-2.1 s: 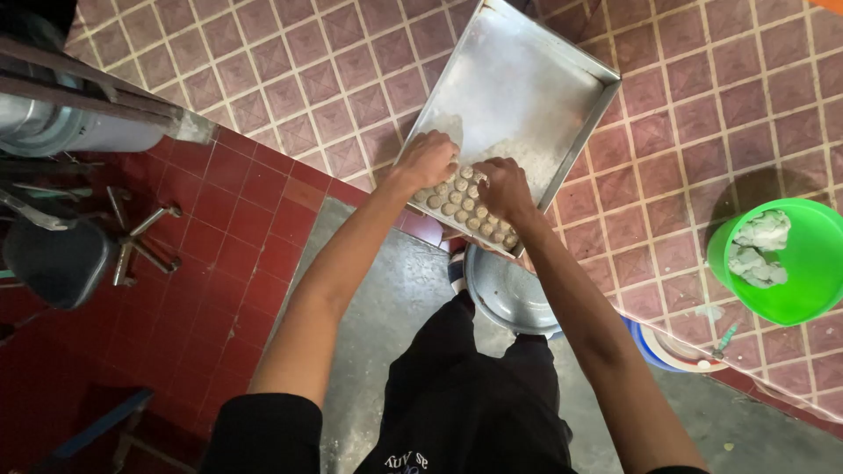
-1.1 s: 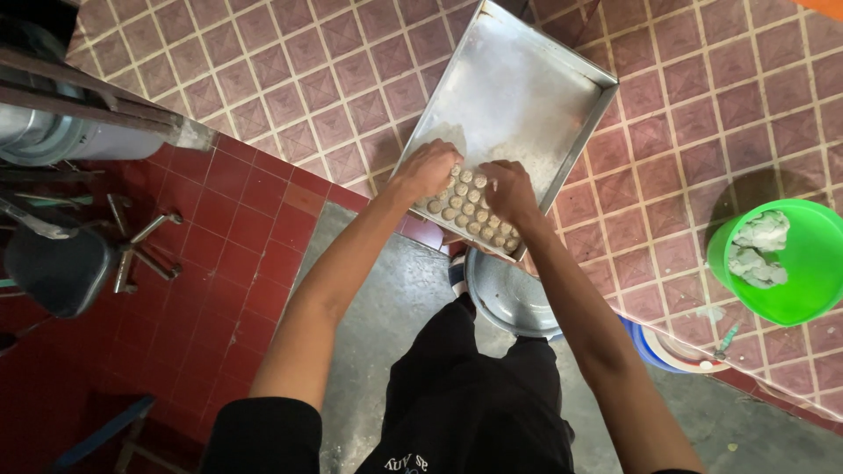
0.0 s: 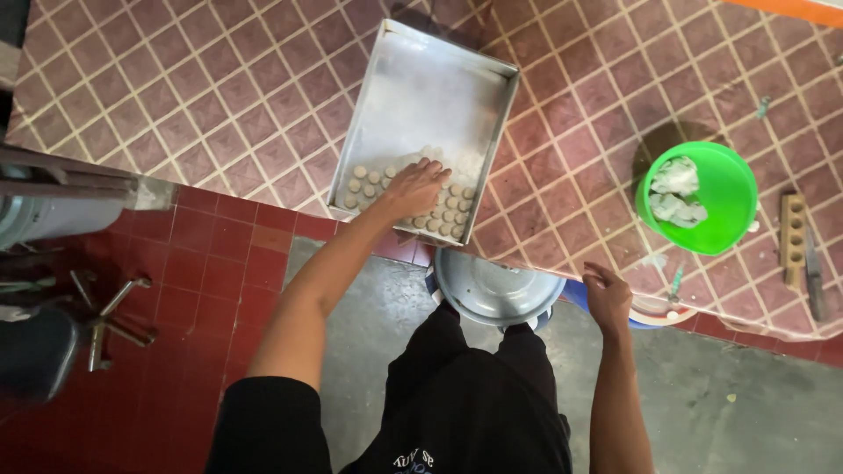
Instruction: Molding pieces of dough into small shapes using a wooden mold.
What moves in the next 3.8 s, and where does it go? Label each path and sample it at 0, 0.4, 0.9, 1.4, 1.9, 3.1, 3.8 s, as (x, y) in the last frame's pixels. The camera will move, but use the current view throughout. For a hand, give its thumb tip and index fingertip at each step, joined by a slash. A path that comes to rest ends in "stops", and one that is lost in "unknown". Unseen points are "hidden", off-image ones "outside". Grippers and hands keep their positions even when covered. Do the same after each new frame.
small round molded dough piece: (753, 226) (753, 226) (753, 226) (753, 226) (776, 251) (603, 293) (424, 160)
left hand: (433, 191)/(446, 173) (424, 182)/(428, 174) (485, 218)/(495, 206) (642, 274)/(646, 263) (719, 285)/(718, 281) (565, 268)/(568, 266) (421, 174)/(424, 167)
right hand: (587, 275)/(589, 262) (601, 295)/(604, 283) (630, 298)/(627, 288) (677, 259)/(679, 254) (704, 249)/(719, 238) (570, 291)/(567, 273) (432, 166)/(431, 148)

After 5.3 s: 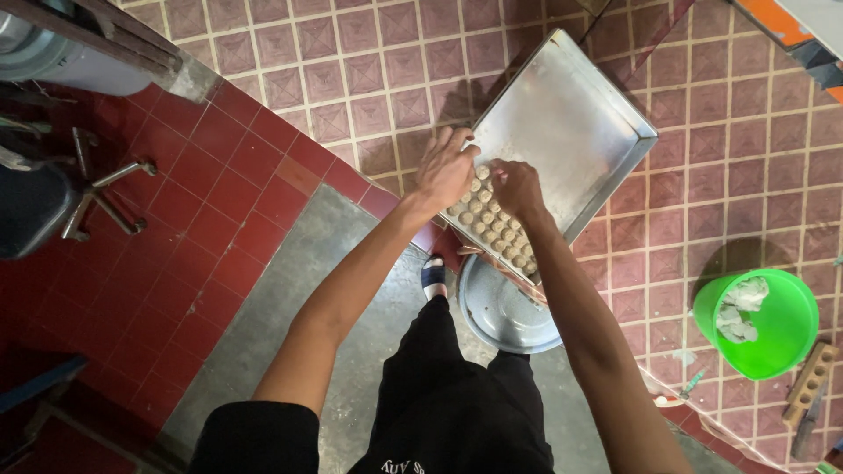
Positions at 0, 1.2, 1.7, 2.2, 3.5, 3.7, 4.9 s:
small round molded dough piece: (755, 342) (755, 342) (755, 342) (718, 291) (731, 382) (694, 354) (479, 194)
left hand: (467, 168)/(474, 151) (546, 319)/(556, 308) (657, 364)/(662, 352) (698, 300)/(707, 284) (700, 369)/(687, 359) (696, 380)/(681, 367) (464, 207)/(469, 206)
right hand: (497, 175)/(490, 168) (575, 363)/(573, 352) (661, 363)/(656, 356) (707, 302)/(719, 294) (738, 396)/(762, 386) (709, 401)/(727, 386) (483, 200)/(487, 180)

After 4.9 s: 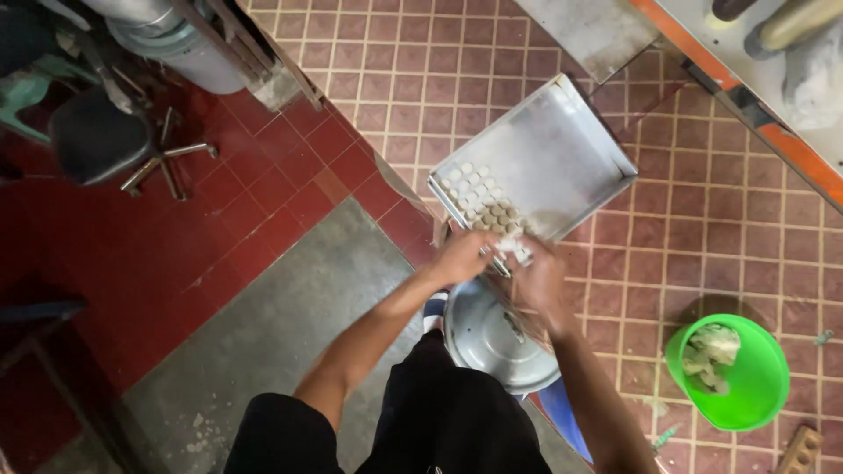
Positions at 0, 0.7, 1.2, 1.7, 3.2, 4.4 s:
wooden mold with four cavities: (800, 453) (800, 453) (800, 453) (800, 453) (800, 453) outside
small round molded dough piece: (507, 245) (491, 181) (490, 189) (493, 192) hidden hidden
left hand: (491, 253)/(495, 254) (466, 190)/(494, 174) (483, 188)/(491, 186) (486, 192)/(495, 189) (517, 380)/(518, 365) outside
right hand: (509, 251)/(516, 236) (492, 188)/(496, 180) (497, 205)/(499, 192) (497, 207)/(501, 195) (570, 444)/(565, 434) (652, 454)/(640, 450)

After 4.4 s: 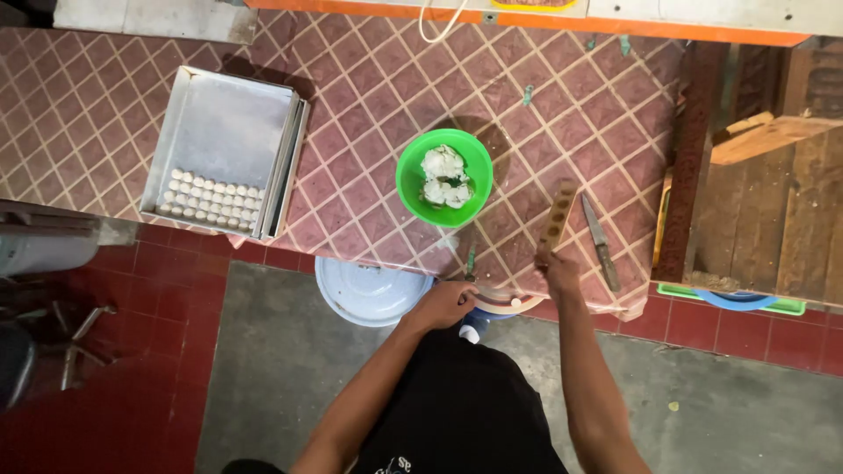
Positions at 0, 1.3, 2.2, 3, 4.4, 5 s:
wooden mold with four cavities: (557, 221) (326, 180) (305, 175) (301, 178) (284, 183) (284, 184)
left hand: (474, 303)/(475, 292) (389, 234)/(390, 231) (383, 234)/(384, 233) (381, 235)/(382, 237) (371, 238)/(372, 239) (371, 238)/(372, 241)
right hand: (542, 247)/(539, 253) (453, 189)/(459, 180) (460, 204)/(469, 193) (463, 188)/(466, 188) (445, 186)/(457, 184) (459, 187)/(462, 185)

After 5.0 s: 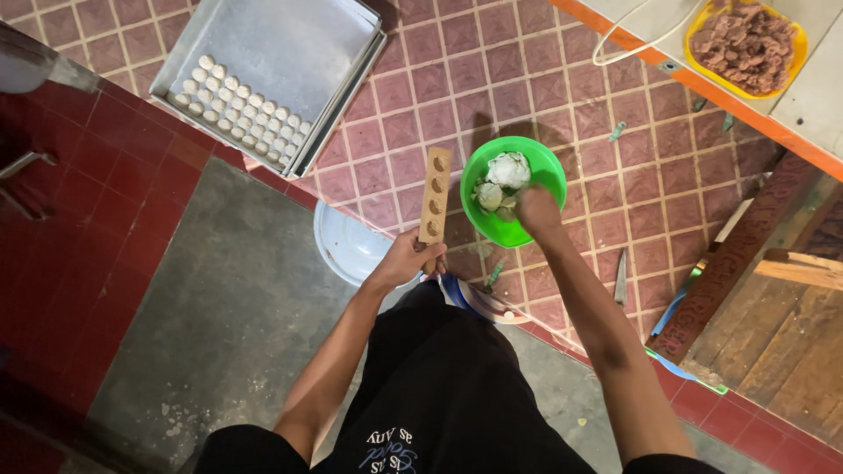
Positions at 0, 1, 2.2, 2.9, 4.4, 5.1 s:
wooden mold with four cavities: (435, 201) (436, 200) (504, 221) (567, 271) (613, 290) (621, 290)
small lump of white dough: hidden (510, 201) (528, 260) (549, 303) (572, 314) (579, 319)
left hand: (443, 246)/(440, 248) (445, 244)/(442, 245) (497, 271)/(492, 266) (542, 321)/(547, 309) (577, 316)/(587, 315) (580, 317)/(581, 326)
right hand: (518, 202)/(520, 201) (510, 209)/(518, 196) (534, 264)/(530, 248) (548, 312)/(557, 297) (574, 331)/(623, 302) (580, 331)/(590, 299)

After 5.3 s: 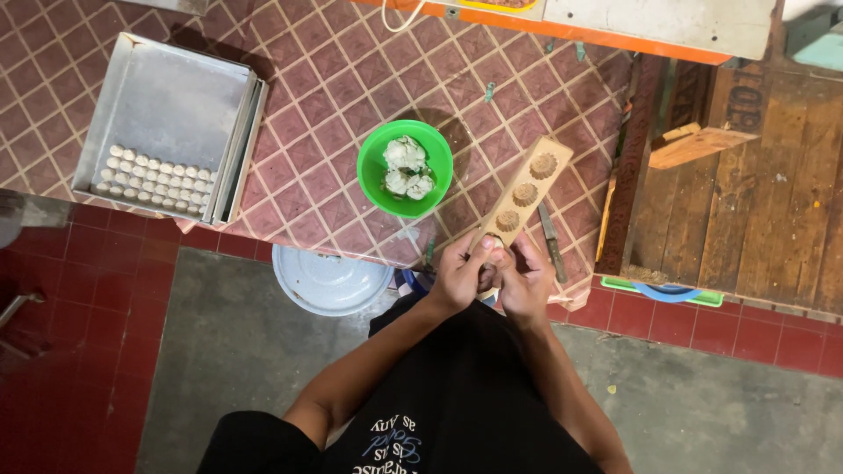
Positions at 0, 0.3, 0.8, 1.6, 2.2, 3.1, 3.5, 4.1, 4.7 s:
wooden mold with four cavities: (518, 203) (512, 198) (526, 202) (443, 216) (338, 194) (329, 180) (327, 184) (314, 189) (314, 191)
small lump of white dough: (494, 244) (494, 243) (498, 240) (430, 254) (334, 227) (330, 216) (328, 218) (319, 223) (318, 225)
small lump of white dough: hidden hidden hidden hidden hidden (412, 159) (433, 178) (445, 176) (441, 163)
left hand: (488, 239)/(500, 248) (483, 233)/(502, 247) (496, 244)/(510, 237) (432, 250)/(444, 257) (332, 222)/(349, 228) (314, 208)/(341, 216) (314, 210)/(338, 219) (305, 214)/(329, 223) (306, 216)/(328, 222)
right hand: (493, 252)/(498, 226) (502, 245)/(506, 218) (516, 239)/(504, 225) (495, 240)/(482, 231) (423, 182)/(428, 170) (411, 160)/(411, 155) (430, 180)/(432, 175) (443, 174)/(444, 171) (439, 164)/(440, 161)

